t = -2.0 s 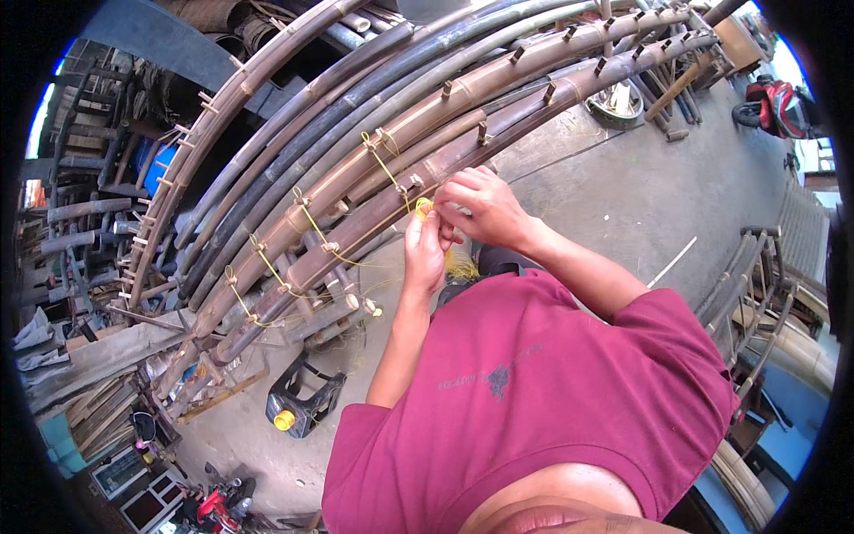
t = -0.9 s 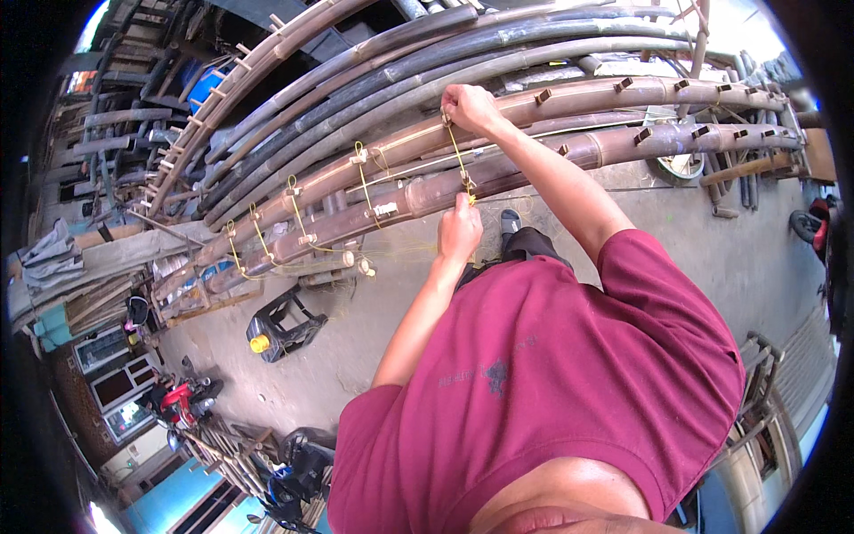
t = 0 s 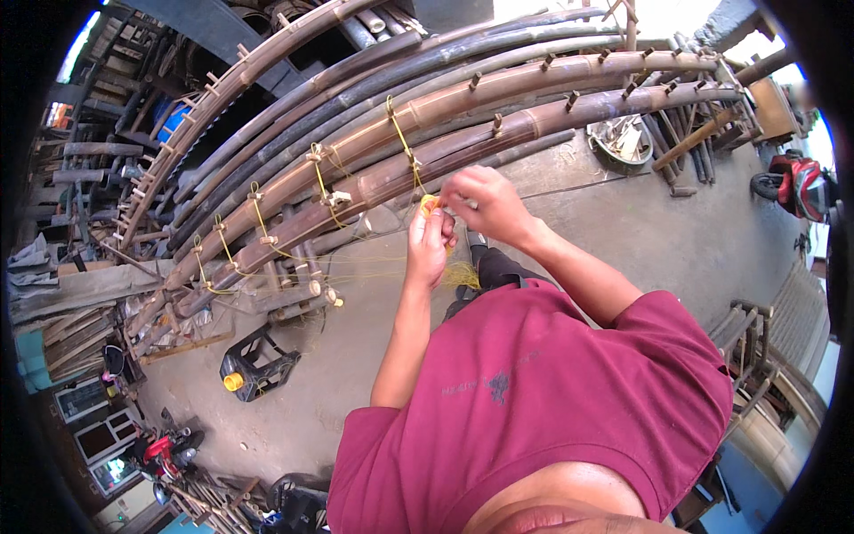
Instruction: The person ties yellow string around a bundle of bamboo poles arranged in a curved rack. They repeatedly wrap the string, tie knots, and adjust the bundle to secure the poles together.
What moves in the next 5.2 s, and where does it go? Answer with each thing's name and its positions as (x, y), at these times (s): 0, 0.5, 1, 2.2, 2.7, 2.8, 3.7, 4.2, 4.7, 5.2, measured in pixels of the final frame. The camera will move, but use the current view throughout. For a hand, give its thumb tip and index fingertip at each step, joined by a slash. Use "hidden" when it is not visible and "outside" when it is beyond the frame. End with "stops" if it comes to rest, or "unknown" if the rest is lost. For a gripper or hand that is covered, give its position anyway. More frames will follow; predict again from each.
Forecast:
yellow string bundle: (428, 203) (493, 145) (490, 151) (469, 163) (481, 155) (483, 153) (552, 115) (550, 122) (537, 137) (564, 122)
left hand: (436, 205)/(449, 199) (497, 156)/(501, 149) (500, 166)/(498, 161) (472, 164)/(476, 162) (482, 171)/(480, 162) (487, 164)/(479, 152) (570, 123)/(569, 121) (567, 128)/(567, 123) (539, 144)/(541, 144) (559, 129)/(560, 126)
right hand: (453, 195)/(453, 191) (467, 63)/(467, 63) (460, 85)/(461, 83) (492, 76)/(488, 81) (500, 161)/(494, 155) (505, 162)/(502, 156) (519, 59)/(521, 58) (520, 63)/(515, 63) (516, 63)/(513, 64) (583, 115)/(577, 109)

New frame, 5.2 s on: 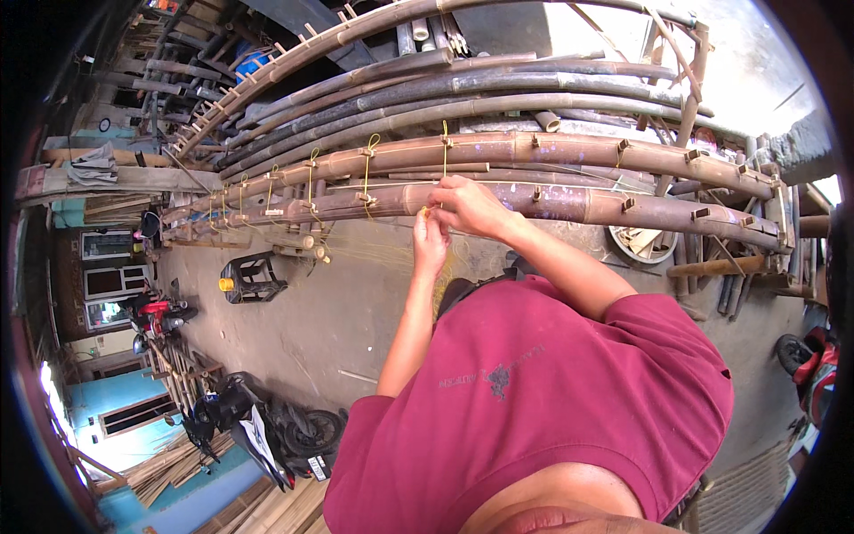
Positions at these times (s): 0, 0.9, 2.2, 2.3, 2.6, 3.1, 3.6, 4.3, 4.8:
yellow string bundle: (427, 211) (500, 225) (516, 195) (519, 199) (552, 227) (589, 201) (607, 202) (604, 214) (602, 213)
left hand: (434, 213)/(442, 210) (502, 228)/(513, 226) (521, 201)/(527, 196) (521, 206)/(526, 197) (555, 235)/(560, 230) (590, 210)/(594, 197) (612, 217)/(614, 205) (595, 225)/(599, 226) (598, 213)/(604, 211)
right hand: (439, 211)/(437, 203) (516, 220)/(519, 214) (524, 204)/(525, 194) (526, 209)/(527, 200) (564, 240)/(569, 232) (598, 212)/(600, 202) (618, 121)/(618, 118) (609, 123)/(609, 117) (617, 226)/(616, 215)

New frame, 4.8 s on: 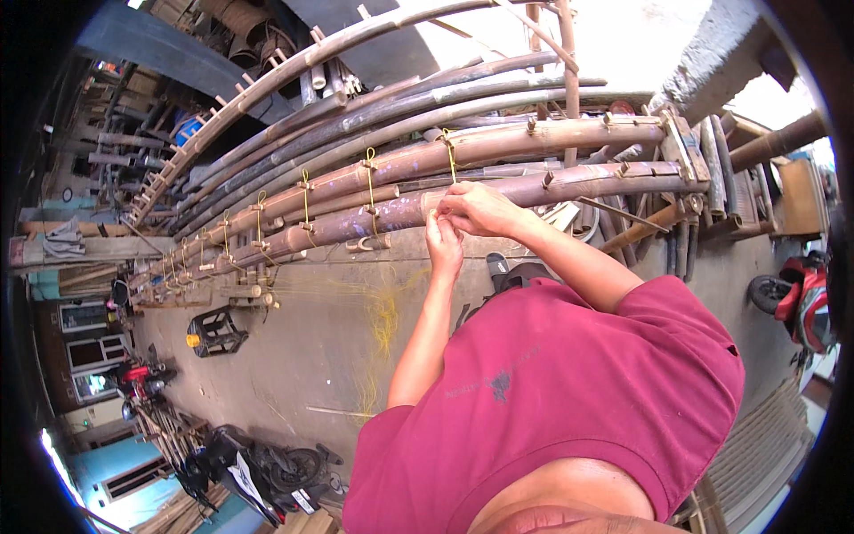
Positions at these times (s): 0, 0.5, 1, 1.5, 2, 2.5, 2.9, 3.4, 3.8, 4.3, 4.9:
yellow string bundle: (440, 212) (458, 214) (523, 186) (542, 200) (533, 196) (548, 181) (598, 173) (610, 188) (609, 193) (596, 190) (622, 188)
left hand: (442, 213)/(451, 209) (458, 221)/(461, 217) (529, 204)/(527, 195) (552, 209)/(548, 204) (537, 209)/(532, 208) (547, 194)/(559, 192) (600, 183)/(602, 177) (623, 195)/(621, 193) (621, 202)/(620, 202) (592, 196)/(596, 200) (620, 200)/(616, 189)
right hand: (452, 219)/(449, 210) (473, 228)/(470, 221) (528, 130)/(531, 129) (519, 102)/(519, 102) (521, 112)/(520, 110) (557, 195)/(554, 186) (612, 123)/(612, 123) (585, 105)/(587, 106) (586, 110)/(584, 109) (599, 111)/(597, 106) (644, 177)/(643, 175)

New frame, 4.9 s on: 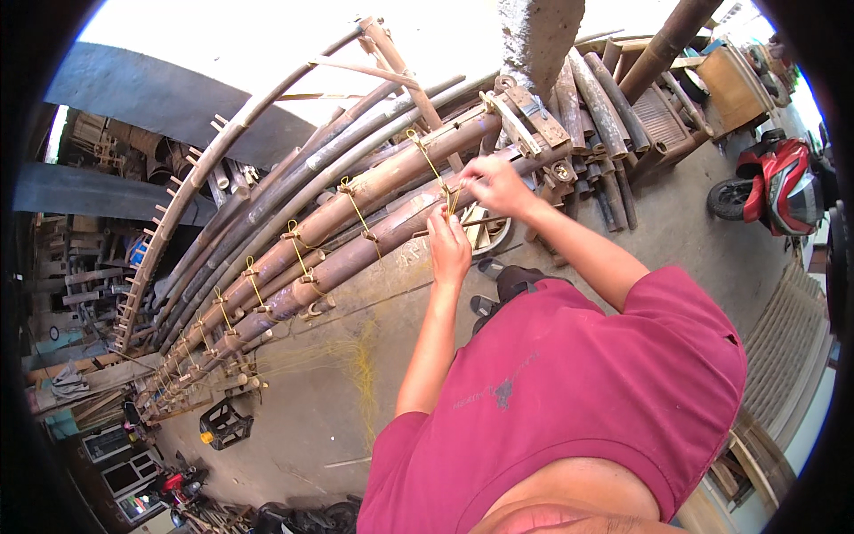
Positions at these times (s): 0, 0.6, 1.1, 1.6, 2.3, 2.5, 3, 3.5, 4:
yellow string bundle: (450, 206) (522, 180) (518, 183) (489, 250) (361, 363) stops
long flat bamboo strip: (348, 462) (348, 462) (348, 462) (348, 462) (348, 462) (348, 462) (348, 462) (348, 462) (460, 497)
left hand: (454, 217)/(449, 206) (533, 195)/(531, 186) (526, 203)/(522, 197) (478, 276)/(474, 274) (470, 419)/(467, 419) (476, 436)/(476, 436) (470, 439)/(474, 436) (446, 427)/(448, 428) (499, 466)/(508, 460)
right hand: (467, 184)/(467, 182) (473, 95)/(473, 94) (471, 102)/(468, 102) (445, 189)/(435, 182) (410, 371)/(392, 366) (418, 405)/(400, 405) (438, 431)/(429, 430) (418, 449)/(413, 448) (431, 435)/(424, 434)

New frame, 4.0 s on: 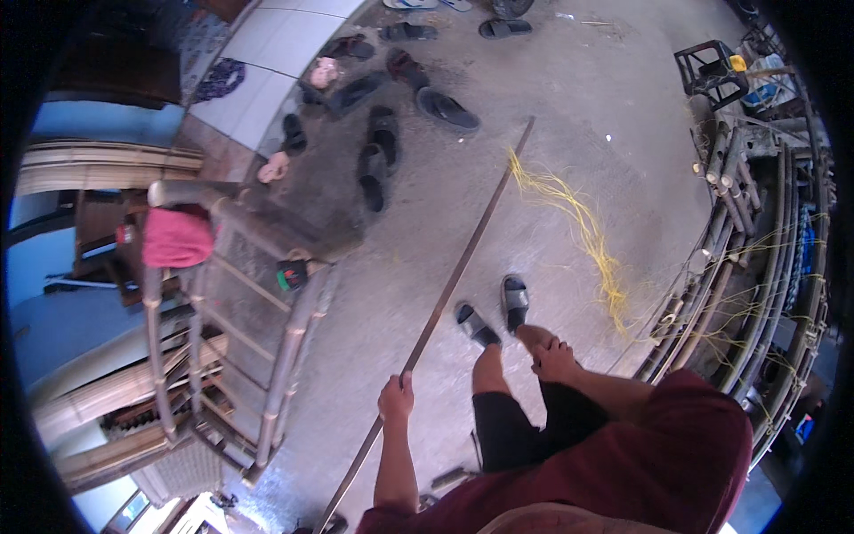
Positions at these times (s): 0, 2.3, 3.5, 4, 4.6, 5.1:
long flat bamboo strip: (434, 318) (397, 150) hidden (351, 490) outside outside
left hand: (407, 374)/(401, 385) (363, 350)/(322, 346) unknown

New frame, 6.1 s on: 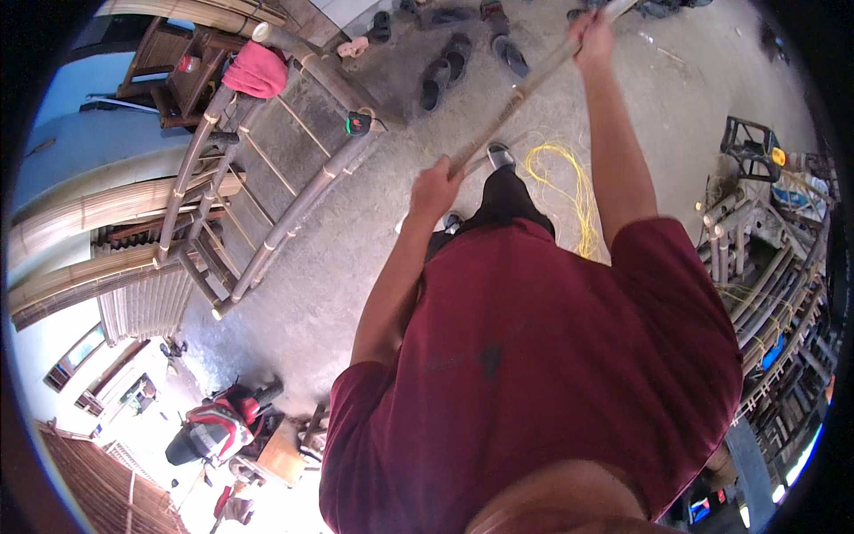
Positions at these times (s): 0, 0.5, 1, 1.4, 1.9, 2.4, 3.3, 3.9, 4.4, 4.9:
yellow string bundle: (582, 200) (582, 200) (582, 200) (582, 200) (582, 200) (582, 200) (582, 200) (582, 200) (515, 481) (518, 501)
long flat bamboo strip: (518, 97) (238, 266) (656, 197) (740, 340) (698, 374) (673, 456) (598, 460) (559, 378) stops
left hand: (462, 171)/(448, 169) (130, 301)/(165, 294) unknown
right hand: (596, 8)/(584, 8) (387, 188)/(398, 132) (680, 175)/(665, 164) (751, 395)/(754, 379) (681, 438)/(678, 445) (635, 477)/(629, 497) (559, 469)/(550, 480) (514, 495)/(502, 498) (507, 482)/(504, 479) (511, 499)/(511, 494)

